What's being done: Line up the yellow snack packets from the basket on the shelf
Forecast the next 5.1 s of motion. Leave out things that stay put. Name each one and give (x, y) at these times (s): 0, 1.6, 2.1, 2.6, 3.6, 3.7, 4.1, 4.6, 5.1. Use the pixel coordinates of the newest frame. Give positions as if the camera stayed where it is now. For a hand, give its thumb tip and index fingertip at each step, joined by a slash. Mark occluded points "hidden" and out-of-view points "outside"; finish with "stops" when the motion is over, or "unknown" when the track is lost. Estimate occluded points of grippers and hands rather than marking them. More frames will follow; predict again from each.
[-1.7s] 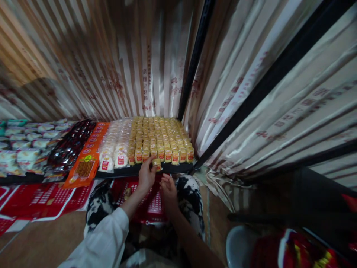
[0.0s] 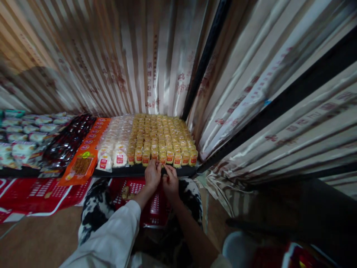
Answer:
yellow snack packet: hidden hidden hidden hidden (161, 183) (162, 181) (167, 177) (166, 167) (169, 167)

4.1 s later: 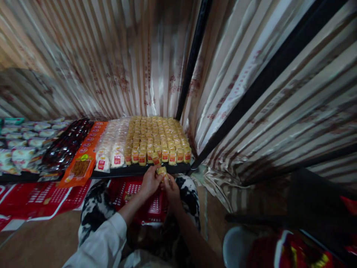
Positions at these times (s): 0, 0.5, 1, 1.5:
yellow snack packet: (162, 173) (161, 164) (164, 164) (165, 163)
left hand: (161, 174)/(161, 167) (160, 164)/(160, 159) (164, 163)/(164, 157) (166, 164)/(166, 158)
right hand: (164, 178)/(164, 174) (169, 179)/(169, 169) (168, 176)/(167, 166) (167, 176)/(167, 166)

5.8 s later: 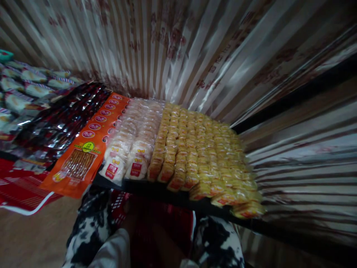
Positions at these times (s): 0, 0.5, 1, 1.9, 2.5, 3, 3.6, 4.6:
yellow snack packet: hidden hidden (151, 216) (156, 212) (159, 182) (162, 181) (162, 181) (164, 175)

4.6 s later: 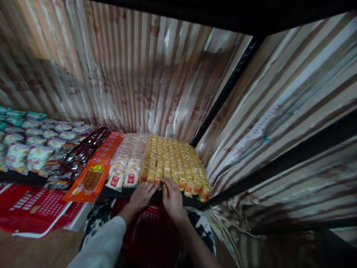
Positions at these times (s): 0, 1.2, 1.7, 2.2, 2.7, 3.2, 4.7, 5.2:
right hand: (165, 187)/(159, 179) (161, 161)/(158, 161) (160, 160)/(157, 160) (160, 160)/(157, 161) (161, 158)/(159, 159) (161, 154)/(157, 154) (159, 174)/(156, 168) (168, 200)/(165, 188)

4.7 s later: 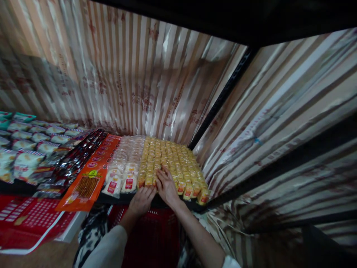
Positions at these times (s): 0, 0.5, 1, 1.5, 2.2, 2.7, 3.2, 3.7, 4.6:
left hand: (150, 197)/(156, 189) (149, 197)/(157, 187) (149, 198)/(157, 188) (150, 197)/(157, 187) (150, 198)/(157, 188) (157, 196)/(164, 185) stops
right hand: (159, 179)/(155, 173) (168, 206)/(165, 192) (161, 201)/(165, 186) (161, 198)/(164, 184) (162, 194)/(165, 180) (165, 192)/(165, 178) (171, 179)/(165, 172) (166, 168)/(162, 166) (173, 163)/(170, 158)

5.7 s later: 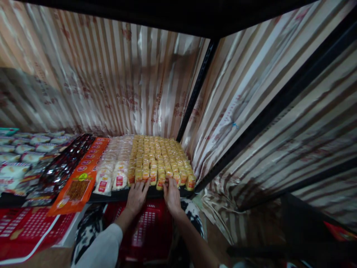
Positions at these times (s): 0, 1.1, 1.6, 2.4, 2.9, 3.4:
left hand: (144, 189)/(149, 179) (158, 199)/(164, 190) stops
right hand: (166, 185)/(165, 178) (168, 180)/(165, 175) (162, 165)/(157, 165) (160, 160)/(158, 160) (163, 154)/(160, 154) (162, 156)/(161, 153)

